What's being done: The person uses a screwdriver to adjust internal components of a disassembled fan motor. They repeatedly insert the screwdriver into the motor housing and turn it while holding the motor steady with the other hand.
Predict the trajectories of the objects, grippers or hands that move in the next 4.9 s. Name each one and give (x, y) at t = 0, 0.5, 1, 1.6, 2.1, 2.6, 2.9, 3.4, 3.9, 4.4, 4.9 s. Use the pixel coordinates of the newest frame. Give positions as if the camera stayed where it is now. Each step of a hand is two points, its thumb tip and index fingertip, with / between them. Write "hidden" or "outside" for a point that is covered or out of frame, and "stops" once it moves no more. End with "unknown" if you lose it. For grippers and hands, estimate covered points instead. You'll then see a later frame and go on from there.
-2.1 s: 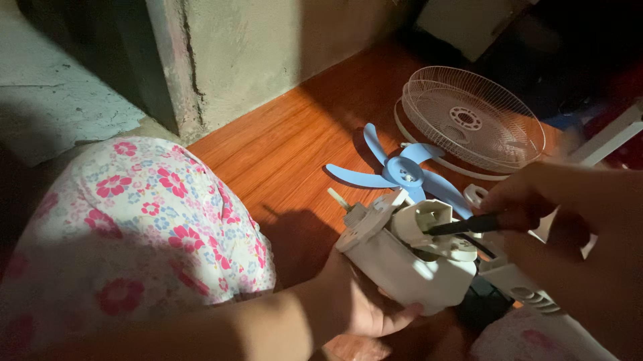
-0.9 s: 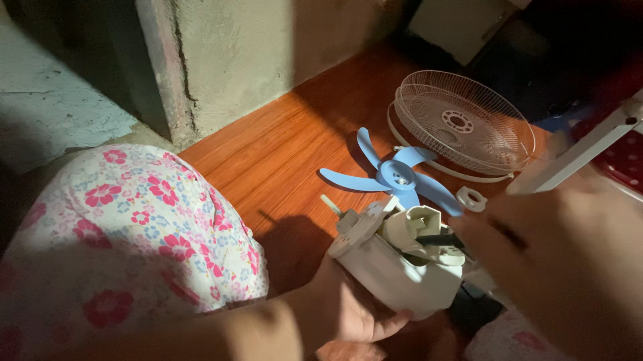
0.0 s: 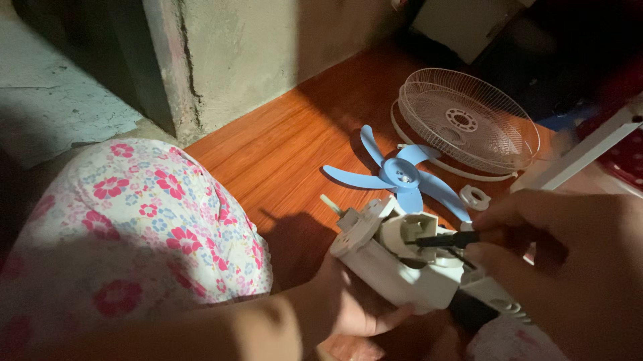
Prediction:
white fan motor assembly with neck: (397, 255) (392, 256) (399, 251) (427, 197) (411, 194) (412, 197) (411, 203) (406, 206) (409, 199) (420, 194) (418, 194)
black and orange screwdriver: (455, 240) (448, 243) (452, 245) (497, 181) (471, 193) (477, 200) (471, 208) (463, 216) (463, 209) (463, 199) (468, 200)
left hand: (367, 226)/(417, 253) (357, 230)/(407, 251) (363, 229)/(412, 250) (392, 178)/(438, 198) (399, 221)/(413, 185) (367, 171)/(415, 180) (362, 183)/(407, 196) (367, 191)/(409, 197) (370, 181)/(415, 189) (373, 179)/(417, 188) (373, 180)/(421, 189)
right hand: (477, 251)/(487, 231) (467, 253)/(481, 244) (475, 237)/(488, 255) (517, 184)/(523, 167) (484, 201)/(496, 182) (498, 214)/(498, 188) (488, 219)/(494, 193) (474, 230)/(480, 205) (482, 203)/(515, 234) (480, 201)/(514, 174) (489, 198)/(511, 204)

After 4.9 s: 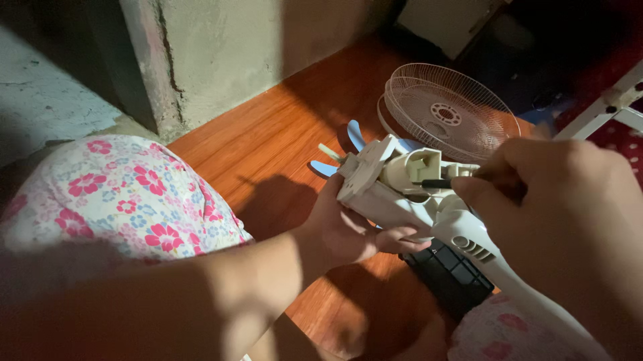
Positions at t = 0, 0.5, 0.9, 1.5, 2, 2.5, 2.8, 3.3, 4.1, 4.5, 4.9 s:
white fan motor assembly with neck: (400, 183) (397, 183) (394, 186) (394, 190) (393, 200) (391, 200) (387, 201) (387, 201) (387, 199) stops
black and orange screwdriver: (445, 183) (455, 184) (443, 184) (449, 188) (447, 211) (448, 210) (449, 202) (440, 211) (433, 205) (419, 199) (452, 194)
left hand: (356, 170)/(403, 179) (350, 167)/(403, 183) (343, 169)/(396, 189) (344, 174)/(397, 192) (336, 184)/(394, 204) stops
right hand: (464, 181)/(485, 186) (462, 198)/(482, 176) (457, 188)/(476, 180) (450, 191)/(474, 177) (461, 200)/(488, 225) (454, 225)/(468, 190) (456, 215)/(461, 186) (456, 197)/(478, 229) (447, 198)/(485, 230) (441, 203)/(464, 177) (465, 208)/(465, 182)

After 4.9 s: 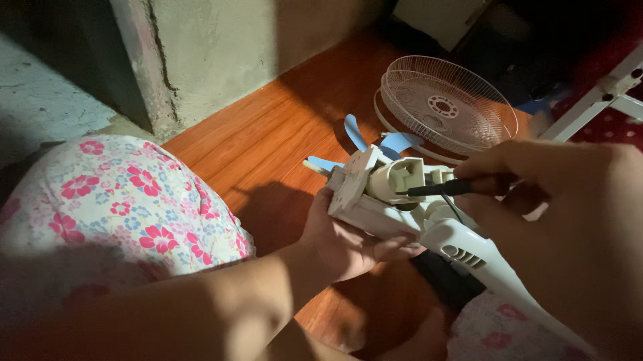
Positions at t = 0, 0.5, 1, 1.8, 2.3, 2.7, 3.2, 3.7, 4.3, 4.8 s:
white fan motor assembly with neck: (389, 192) (391, 191) (407, 174) (406, 166) (401, 167) (401, 165) (401, 162) (402, 169) (399, 178) (401, 179)
black and orange screwdriver: (448, 188) (445, 186) (464, 173) (444, 195) (435, 207) (414, 197) (421, 214) (449, 198) (423, 187) (428, 187)
left hand: (333, 184)/(391, 198) (333, 180)/(395, 195) (346, 162)/(408, 176) (349, 150)/(394, 157) (346, 152)/(384, 153) (345, 147)/(387, 157) (344, 145)/(388, 157) (350, 154)/(394, 160) (352, 163)/(398, 182) (349, 163)/(395, 191)
right hand: (462, 201)/(461, 174) (460, 198)/(463, 181) (490, 178)/(493, 159) (451, 209)/(464, 203) (428, 215)/(462, 234) (422, 208)/(448, 229) (430, 206)/(425, 232) (454, 214)/(471, 198) (447, 186)/(477, 203) (446, 177)/(481, 199)

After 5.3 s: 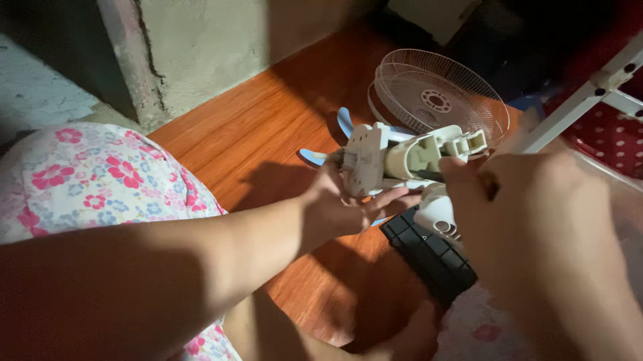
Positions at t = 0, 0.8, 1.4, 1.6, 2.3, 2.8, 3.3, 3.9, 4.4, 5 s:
white fan motor assembly with neck: (401, 160) (394, 169) (386, 174) stops
black and orange screwdriver: (434, 176) (481, 188) (462, 200) hidden hidden hidden hidden (462, 203) (463, 199) (464, 193)
left hand: (353, 151)/(400, 164) (339, 160)/(381, 166) (332, 169)/(375, 178) (335, 168)/(382, 177) (337, 165)/(381, 177) (336, 167)/(380, 175) (336, 168)/(381, 176) (336, 167)/(381, 175) (335, 169)/(385, 178) (334, 172)/(373, 178)
right hand: (456, 169)/(482, 208) (503, 184)/(518, 187) (465, 197)/(465, 195) (459, 202)/(453, 201) (457, 206)/(454, 201) (464, 206)/(464, 204) (470, 205)/(469, 203) (471, 202)/(466, 201) (475, 196)/(463, 192) (477, 187)/(476, 186)

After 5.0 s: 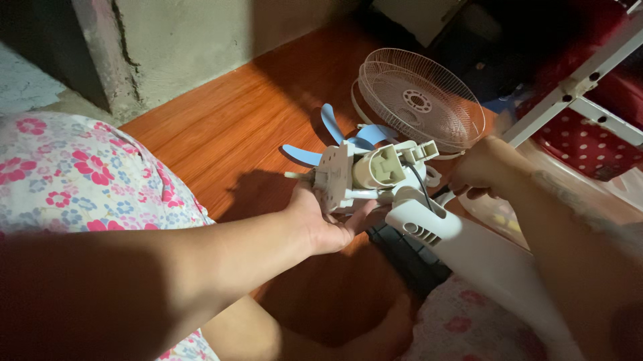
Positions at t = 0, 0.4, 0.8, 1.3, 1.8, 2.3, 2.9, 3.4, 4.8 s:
black and orange screwdriver: (443, 192) (441, 193) (442, 194) (457, 183) (476, 173) (526, 140) (501, 144) (447, 169) (427, 170)
left hand: (316, 169)/(355, 176) (315, 170)/(355, 178) (313, 173)/(353, 178) (317, 175)/(354, 178) (312, 181)/(354, 182) (316, 178)/(369, 191) (324, 186)/(368, 187) (327, 184)/(373, 191) (327, 182)/(368, 189)
right hand: (455, 186)/(454, 185) (450, 186)/(447, 184) (454, 187)/(448, 185) (472, 177)/(474, 181) (502, 168)/(501, 176) (558, 150)/(549, 143) (545, 181)/(528, 154) (468, 217)/(477, 169) (457, 156)/(459, 150)

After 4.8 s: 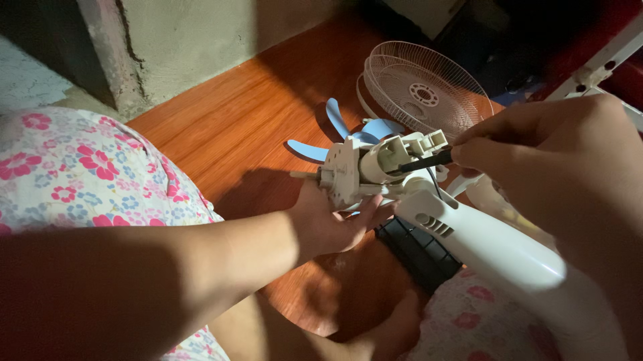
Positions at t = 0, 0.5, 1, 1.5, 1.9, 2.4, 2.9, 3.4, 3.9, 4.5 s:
black and orange screwdriver: (435, 160) (439, 161) (445, 149) (445, 134) (425, 141) (422, 143) (428, 133) (423, 147) (428, 139) (433, 132)
right hand: (466, 146)/(469, 139) (470, 156)/(469, 144) (476, 142)/(478, 128) (477, 116)/(472, 120) (449, 134)/(449, 122) (444, 136)/(442, 129) (451, 123)/(454, 114) (447, 136)/(445, 133) (453, 125)/(452, 125) (459, 120)/(462, 112)

